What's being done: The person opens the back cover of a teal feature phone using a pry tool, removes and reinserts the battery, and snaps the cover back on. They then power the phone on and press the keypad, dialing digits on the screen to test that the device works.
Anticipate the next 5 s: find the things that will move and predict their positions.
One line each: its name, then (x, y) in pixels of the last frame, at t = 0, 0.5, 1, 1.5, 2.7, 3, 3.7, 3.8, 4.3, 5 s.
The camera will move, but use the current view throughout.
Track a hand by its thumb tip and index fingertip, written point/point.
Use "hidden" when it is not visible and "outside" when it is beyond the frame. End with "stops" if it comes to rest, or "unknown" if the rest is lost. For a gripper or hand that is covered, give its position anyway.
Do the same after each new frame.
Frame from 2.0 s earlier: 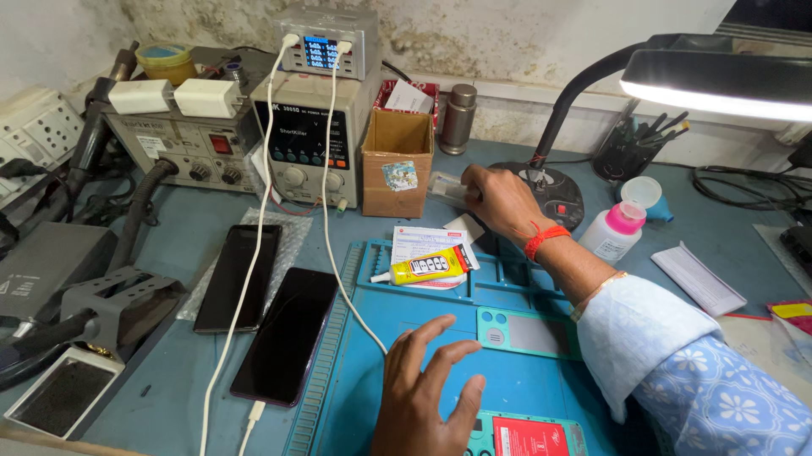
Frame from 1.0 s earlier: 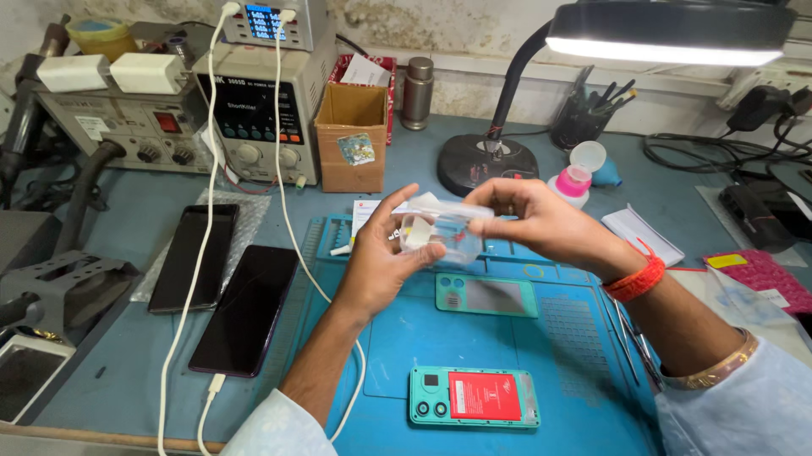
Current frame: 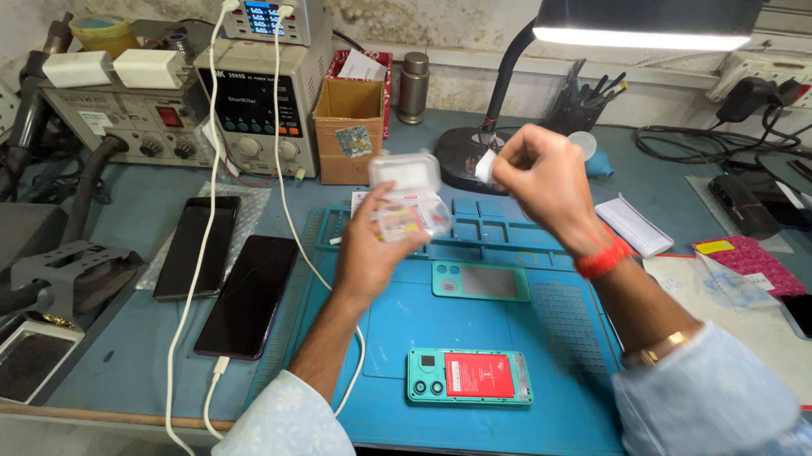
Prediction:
clear plastic hinged box: (409, 195) (371, 181) (390, 182) (397, 190) (380, 178) (417, 152) (419, 163) (415, 169) stops
small white-backed sheet of blue stickers: (487, 166) (467, 193) (451, 215) hidden (451, 212) (454, 210) (508, 238) (514, 251) (518, 293) (503, 305)
left hand: (425, 240)/(395, 181) (397, 219)/(354, 166) (408, 225)/(372, 165) (421, 234)/(385, 174) (402, 212)/(368, 172) (437, 184)/(409, 136) (445, 175)/(428, 137) (520, 202)/(525, 181) outside (492, 313)/(496, 291)
right hand: (498, 163)/(503, 166) (441, 179)/(444, 180) (412, 198)/(417, 186) (427, 216)/(421, 206) (453, 194)/(459, 168) (448, 205)/(447, 195) (511, 231)/(514, 225) (516, 246)/(517, 240) (521, 287)/(519, 277) (523, 302)/(520, 286)

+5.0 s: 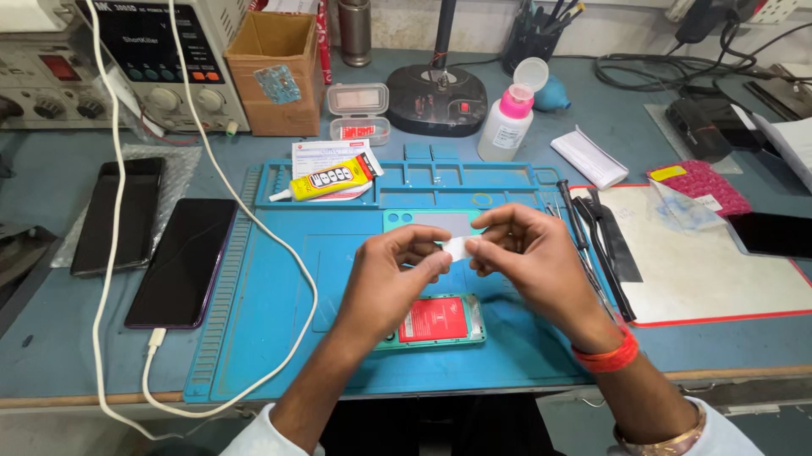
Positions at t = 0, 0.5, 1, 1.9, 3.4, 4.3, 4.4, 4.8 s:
small white-backed sheet of blue stickers: (457, 248) (452, 255) (444, 242) (428, 246) (430, 259) stops
metal tweezers: (563, 252) (563, 252) (563, 252) (560, 249) (536, 217) (507, 241) stops
left hand: (446, 258)/(450, 236) (436, 247)/(445, 249) (439, 251)/(440, 239) (437, 258)/(421, 261) (439, 268)/(441, 250) (439, 268)/(440, 257) stops
right hand: (476, 244)/(474, 228) (476, 263)/(471, 249) (555, 253)/(579, 254) (561, 256)/(578, 270) (530, 244)/(543, 227) (494, 271)/(513, 253) stops

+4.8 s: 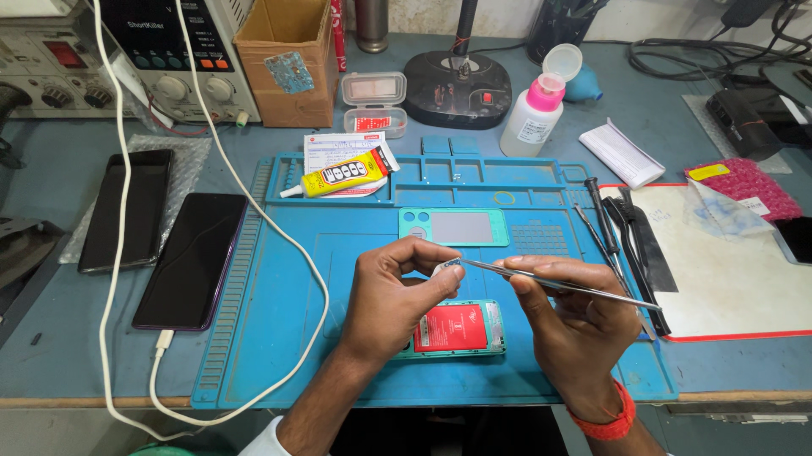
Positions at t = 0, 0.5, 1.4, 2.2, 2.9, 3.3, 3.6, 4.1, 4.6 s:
small white-backed sheet of blue stickers: (447, 266) (452, 265) (453, 266) (454, 269) (458, 271) (455, 265) (458, 268) (460, 272) (409, 258)
metal tweezers: (560, 282) (571, 278) (572, 276) (573, 274) (577, 275) (579, 273) (573, 272) (575, 271) (581, 318)
left hand: (458, 272)/(459, 260) (462, 274)/(468, 255) (462, 275)/(471, 258) (462, 275)/(472, 257) (461, 275)/(473, 256) (457, 269)/(466, 252) (461, 273)/(467, 254) (461, 274)/(474, 258) (408, 260)/(413, 246)
right hand: (518, 280)/(541, 264) (529, 272)/(552, 259) (533, 271)/(554, 257) (537, 272)/(560, 258) (539, 271)/(560, 260) (540, 272)/(562, 253) (534, 272)/(556, 256) (539, 269)/(560, 259) (538, 318)/(556, 306)

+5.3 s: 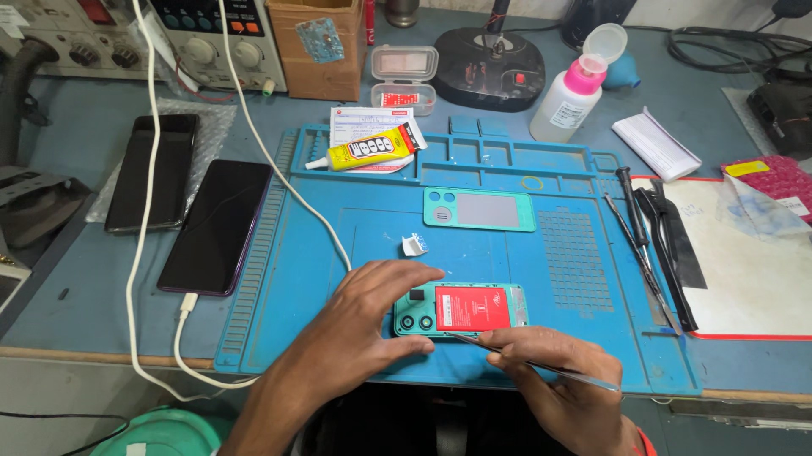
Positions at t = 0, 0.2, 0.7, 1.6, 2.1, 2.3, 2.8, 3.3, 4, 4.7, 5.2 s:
metal tweezers: (535, 361) (530, 361) (523, 367) (527, 385) (539, 395) (537, 394) (532, 399) (525, 411) (539, 408) (540, 409) (571, 395)
left hand: (432, 354)/(435, 275) (431, 351)/(437, 276) (431, 350)/(438, 281) (433, 346)/(438, 280) (440, 356)/(438, 287) (440, 356)/(438, 287) (440, 349)/(439, 289) (443, 354)/(443, 278) (454, 359)/(439, 281) (454, 360)/(437, 282) (454, 365)/(443, 292)
right hand: (499, 361)/(506, 348) (499, 360)/(505, 348) (496, 360)/(497, 354) (492, 380)/(506, 367) (499, 384)/(518, 373) (497, 384)/(516, 373) (493, 389)/(508, 379) (491, 398)/(500, 384) (504, 389)/(505, 371) (509, 395)/(505, 373) (525, 387)/(533, 364)

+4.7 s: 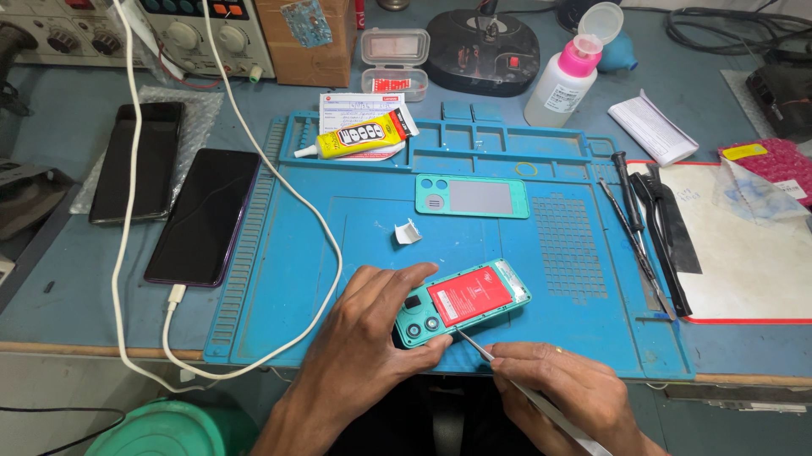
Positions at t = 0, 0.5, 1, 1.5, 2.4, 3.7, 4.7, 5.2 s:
metal tweezers: (533, 395) (565, 381) (553, 385) (549, 382) (550, 382) (546, 385) stops
left hand: (447, 348)/(429, 270) (447, 353)/(436, 280) stops
right hand: (502, 382)/(498, 360) (519, 374)/(527, 351) (509, 363)/(518, 349) (501, 362)/(511, 348) (503, 361)/(511, 347) (499, 363)/(509, 348) stops

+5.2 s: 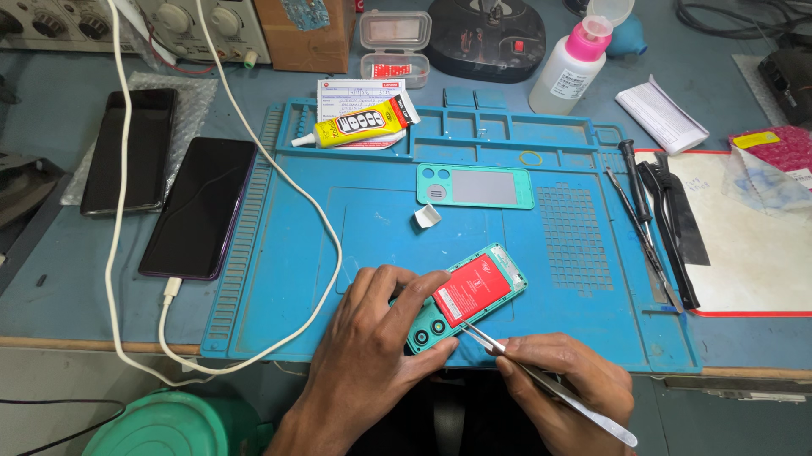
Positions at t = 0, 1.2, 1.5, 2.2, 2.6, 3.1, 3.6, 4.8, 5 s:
metal tweezers: (549, 384) (550, 382) (546, 382) (546, 384) (549, 385) (547, 387) (543, 386) (595, 390) (612, 395)
teal feature phone with red battery: (464, 298) (465, 297) (465, 297) (464, 297) (465, 298) (465, 297) (464, 297) (483, 314) (483, 317)
left hand: (452, 353)/(444, 275) (452, 351)/(442, 277) (451, 351)/(443, 276) (450, 352)/(442, 276) (450, 352)/(442, 276) (451, 352)/(443, 277) (450, 352)/(442, 276) (422, 329)/(450, 287) (406, 325)/(443, 303)
right hand: (502, 360)/(513, 347) (502, 357)/(513, 342) (501, 360)/(509, 346) (501, 362)/(512, 348) (502, 361)/(513, 349) (500, 362)/(512, 348) (499, 361)/(509, 349) (552, 361)/(567, 353) (576, 364)/(590, 358)

